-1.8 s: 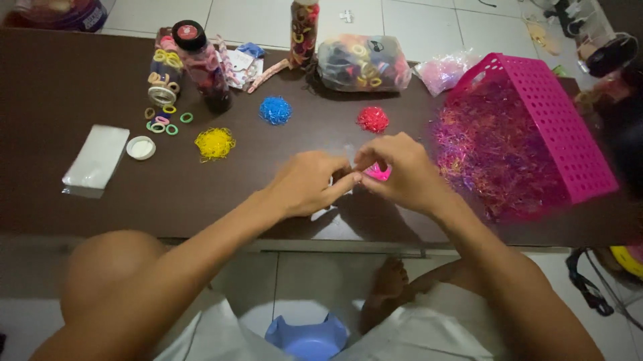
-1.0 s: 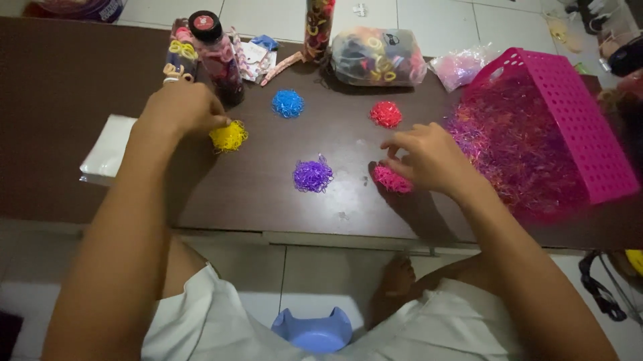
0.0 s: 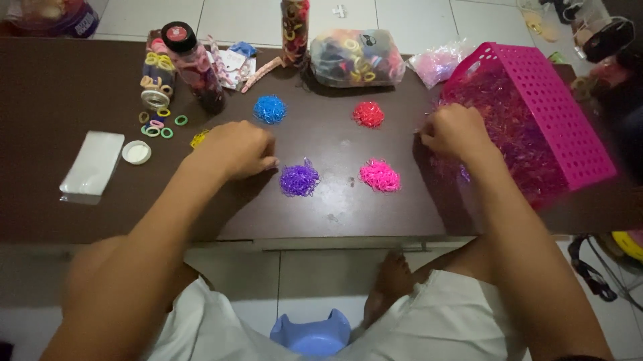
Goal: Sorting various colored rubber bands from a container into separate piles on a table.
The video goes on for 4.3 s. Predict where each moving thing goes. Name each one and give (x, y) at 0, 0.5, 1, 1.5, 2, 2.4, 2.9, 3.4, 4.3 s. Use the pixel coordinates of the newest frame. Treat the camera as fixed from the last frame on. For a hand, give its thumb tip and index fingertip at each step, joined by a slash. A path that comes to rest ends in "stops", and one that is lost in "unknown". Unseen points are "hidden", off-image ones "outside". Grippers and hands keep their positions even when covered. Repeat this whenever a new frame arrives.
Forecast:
blue rubber band: (421, 134) (380, 147) (328, 138) (274, 103) hidden hidden hidden hidden hidden
left hand: (274, 163)/(266, 157) (338, 165)/(343, 145) (319, 141)/(324, 136) (263, 117)/(273, 104) (326, 163)/(324, 152) (327, 169)/(324, 152) stops
right hand: (421, 140)/(430, 135) (383, 156)/(379, 142) (362, 155)/(354, 131) (424, 126)/(422, 108) (422, 129)/(421, 121) (416, 130)/(417, 122) (429, 136)/(437, 127) (426, 139)/(425, 129) (428, 141)/(425, 131)

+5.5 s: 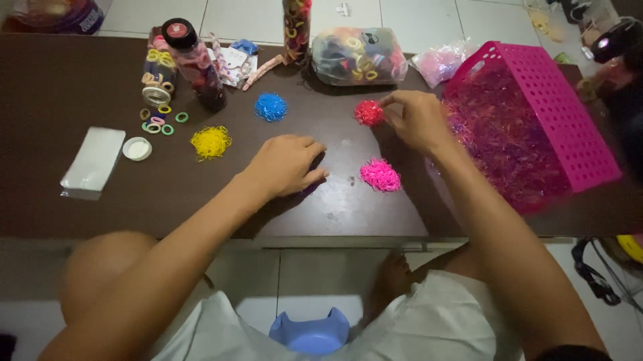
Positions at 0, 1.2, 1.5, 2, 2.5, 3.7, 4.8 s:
pink rubber band: hidden hidden hidden hidden (432, 130) (390, 149) hidden
left hand: (325, 170)/(323, 151) (333, 179)/(322, 155) (332, 178)/(322, 155) (332, 176)/(323, 154) (332, 176)/(322, 155) (332, 177)/(322, 155) (325, 196)/(324, 165)
right hand: (385, 115)/(381, 107) (423, 124)/(431, 117) (444, 116)/(448, 110) (434, 130)/(438, 121) (441, 133)/(442, 127) (393, 151)/(391, 149) (354, 167)/(356, 155)

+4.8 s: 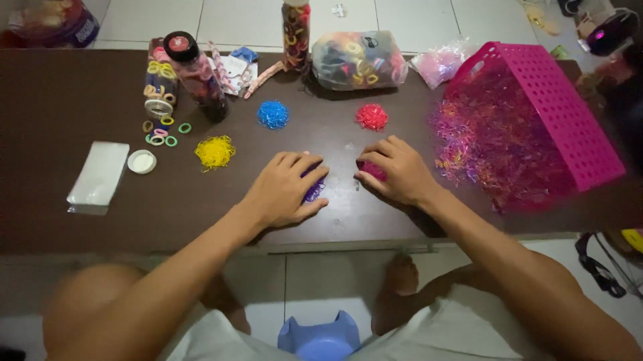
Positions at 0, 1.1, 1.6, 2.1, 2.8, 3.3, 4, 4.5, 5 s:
purple rubber band: hidden hidden hidden hidden hidden (378, 131) (311, 164) hidden hidden
left hand: (330, 203)/(327, 171) (327, 192)/(330, 168) (326, 193)/(330, 169) (327, 194)/(328, 169) (327, 194)/(329, 169) (312, 166)/(312, 138) (310, 165)/(308, 162) (308, 175)/(304, 161) (323, 197)/(322, 151)
right hand: (357, 172)/(359, 160) (445, 121)/(444, 111) (422, 120)/(431, 112) (437, 123)/(445, 119) (435, 107)/(439, 103) (383, 139)/(378, 130) (378, 134)/(376, 131) (450, 141)/(446, 135) (453, 136)/(449, 128)

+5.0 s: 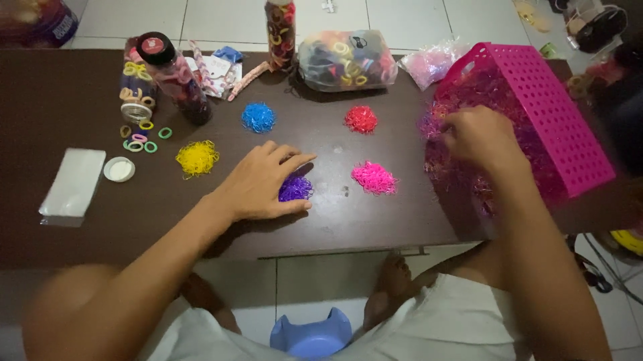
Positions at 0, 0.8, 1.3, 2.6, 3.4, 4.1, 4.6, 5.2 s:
yellow rubber band: hidden hidden hidden hidden (429, 110) (325, 186) (202, 146) hidden
left hand: (313, 206)/(312, 158) (315, 206)/(315, 164) (315, 206)/(315, 164) (316, 205)/(314, 164) (316, 202)/(314, 163) (327, 190)/(320, 191) (198, 148)/(193, 145) (256, 151)/(255, 140)
right hand: (445, 139)/(442, 131) (440, 107)/(441, 100) (440, 114)/(442, 107) (440, 121)/(439, 113) (431, 121)/(430, 110) (333, 189)/(328, 186) (435, 133)/(429, 125) (409, 136)/(415, 128)

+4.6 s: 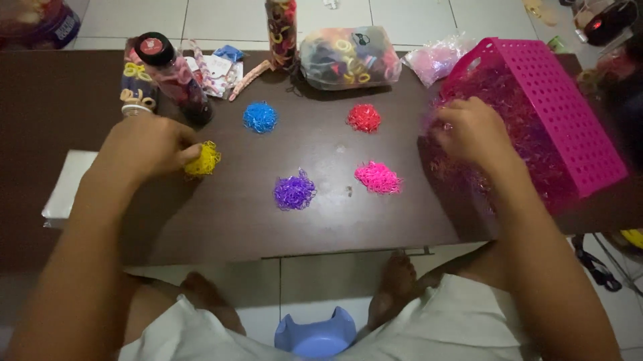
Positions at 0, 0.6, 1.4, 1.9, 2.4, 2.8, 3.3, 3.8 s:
blue rubber band: hidden (412, 133) (323, 166) (267, 113) hidden hidden hidden hidden
left hand: (197, 150)/(192, 147) (255, 152)/(254, 141) (319, 169)/(319, 169) (264, 123)/(263, 111) (324, 204)/(320, 179) (322, 209)/(319, 181) stops
right hand: (438, 132)/(432, 124) (411, 135)/(418, 127) (335, 179)/(331, 167) (441, 115)/(436, 107) (446, 128)/(440, 119) (436, 130)/(438, 118) (422, 124)/(433, 119) (419, 122)/(418, 116)

